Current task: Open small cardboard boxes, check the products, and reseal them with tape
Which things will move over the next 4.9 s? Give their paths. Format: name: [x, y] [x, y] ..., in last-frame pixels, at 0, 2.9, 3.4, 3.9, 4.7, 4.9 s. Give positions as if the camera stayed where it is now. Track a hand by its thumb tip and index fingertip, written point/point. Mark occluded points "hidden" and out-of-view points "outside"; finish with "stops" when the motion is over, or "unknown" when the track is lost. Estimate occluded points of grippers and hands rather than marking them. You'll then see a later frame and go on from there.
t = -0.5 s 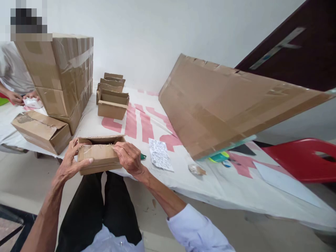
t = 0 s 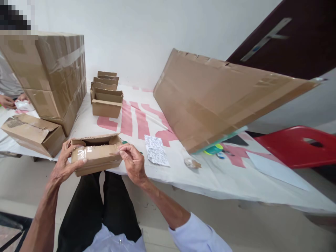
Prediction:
small open cardboard box: [97, 155] [101, 153] [101, 154] [97, 158] [94, 161] [93, 162]
crumpled ball of tape: [192, 163] [192, 163] [190, 162] [197, 171] stops
left hand: [87, 159]/[84, 148] [88, 160]/[83, 147] [87, 162]/[83, 148] [85, 164]/[81, 146] [75, 167]/[78, 143] [70, 161]/[77, 144]

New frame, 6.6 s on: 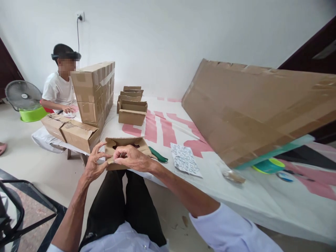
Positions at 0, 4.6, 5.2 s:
crumpled ball of tape: [234, 176] [233, 181] [226, 179]
left hand: [111, 160]/[111, 159] [111, 154]/[112, 150] [103, 155]/[102, 148]
right hand: [115, 160]/[117, 163] [227, 171]/[235, 182] [230, 171]/[233, 178]

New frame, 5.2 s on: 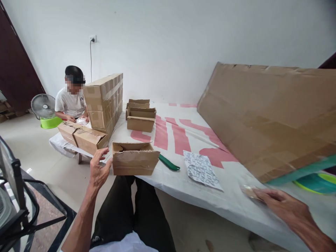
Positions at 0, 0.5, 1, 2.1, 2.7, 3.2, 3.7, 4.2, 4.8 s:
small open cardboard box: [134, 160] [134, 160] [134, 160] [134, 160] [134, 158] [127, 159] stops
crumpled ball of tape: [252, 193] [169, 193] [141, 184] [228, 178] [273, 196] stops
left hand: [110, 158]/[109, 151] [181, 211]/[166, 178] [146, 197]/[144, 174] [125, 170]/[121, 161] [119, 156]/[117, 151] [118, 160]/[121, 160] [119, 164]/[120, 164] [118, 166]/[119, 165] [117, 167]/[120, 166]
right hand: [258, 185]/[263, 193] [174, 196]/[179, 199] [144, 190]/[145, 194] [236, 177]/[236, 183] [267, 177]/[262, 183] [130, 162]/[126, 157] [126, 168]/[120, 166] [122, 171]/[120, 168] [124, 165]/[124, 169]

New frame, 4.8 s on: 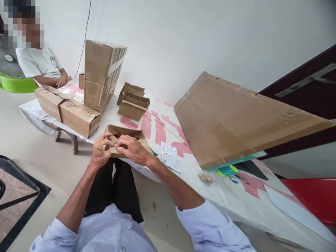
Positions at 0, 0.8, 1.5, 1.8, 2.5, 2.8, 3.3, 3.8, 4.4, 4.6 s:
small open cardboard box: [125, 142] [125, 142] [124, 142] [123, 142] [126, 141] [126, 142] [130, 139] [130, 133] [132, 136] [131, 138]
strip of clear tape: hidden [116, 147] [116, 146] [118, 142] [117, 142] [117, 143] [120, 141] [114, 138] [131, 149] [132, 151]
left hand: [109, 148]/[114, 148] [111, 147]/[113, 148] [112, 146]/[113, 147] [115, 143]/[116, 145] [115, 137]/[115, 142] [116, 136]/[115, 141] [119, 137]/[117, 140] [122, 129]/[115, 130] [125, 130]/[121, 135] [125, 131]/[121, 136]
right hand: [119, 147]/[120, 152] [119, 144]/[120, 149] [119, 143]/[121, 149] [125, 139]/[123, 143] [121, 145]/[117, 149] [120, 149]/[115, 152] [122, 147]/[116, 149] [114, 147]/[112, 149] [138, 157]/[133, 160] [138, 162]/[133, 163]

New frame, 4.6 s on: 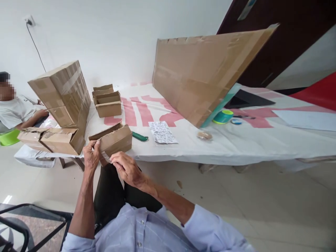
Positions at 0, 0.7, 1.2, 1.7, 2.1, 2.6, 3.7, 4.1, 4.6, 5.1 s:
crumpled ball of tape: [204, 135] [204, 135] [204, 135] [204, 135] [204, 135] [204, 135] [210, 152] [172, 160] [144, 175] [141, 175]
strip of clear tape: [106, 157] [122, 162] [149, 161] [183, 152] [191, 151] [229, 161] [239, 156] [188, 160] [152, 176] hidden
left hand: [99, 141]/[100, 146] [97, 140]/[94, 137] [152, 159]/[152, 160] [176, 161]/[168, 160] [203, 162]/[186, 153] [199, 133]/[199, 134] [225, 159]/[221, 143] [176, 161]/[177, 150] [145, 179]/[142, 166] [133, 171]/[140, 163]
right hand: [114, 164]/[110, 168] [130, 152]/[132, 159] [152, 150]/[152, 154] [200, 142]/[195, 147] [194, 164]/[193, 153] [234, 166]/[223, 167] [245, 160]/[226, 160] [194, 164]/[185, 162] [160, 174]/[149, 176] [148, 177]/[140, 178]

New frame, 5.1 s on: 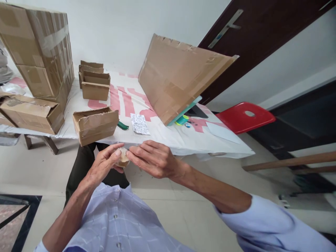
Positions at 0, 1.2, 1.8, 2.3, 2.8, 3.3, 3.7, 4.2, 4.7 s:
crumpled ball of tape: [122, 157] [122, 155] [121, 153] [118, 153] [117, 149] [110, 135] [104, 136] [94, 143] [92, 142]
left hand: [121, 151]/[125, 145] [119, 153]/[122, 143] [121, 151]/[124, 145] [122, 154]/[116, 146] [123, 153]/[115, 137] [119, 138]/[108, 127] [112, 137]/[102, 128] [99, 147]/[93, 135] [93, 147]/[89, 132]
right hand: [133, 157]/[124, 158] [130, 150]/[126, 151] [130, 154]/[126, 155] [132, 148]/[127, 150] [133, 143]/[124, 140] [117, 136]/[111, 140] [109, 139]/[103, 137] [99, 146]/[95, 144] [101, 143]/[102, 149]

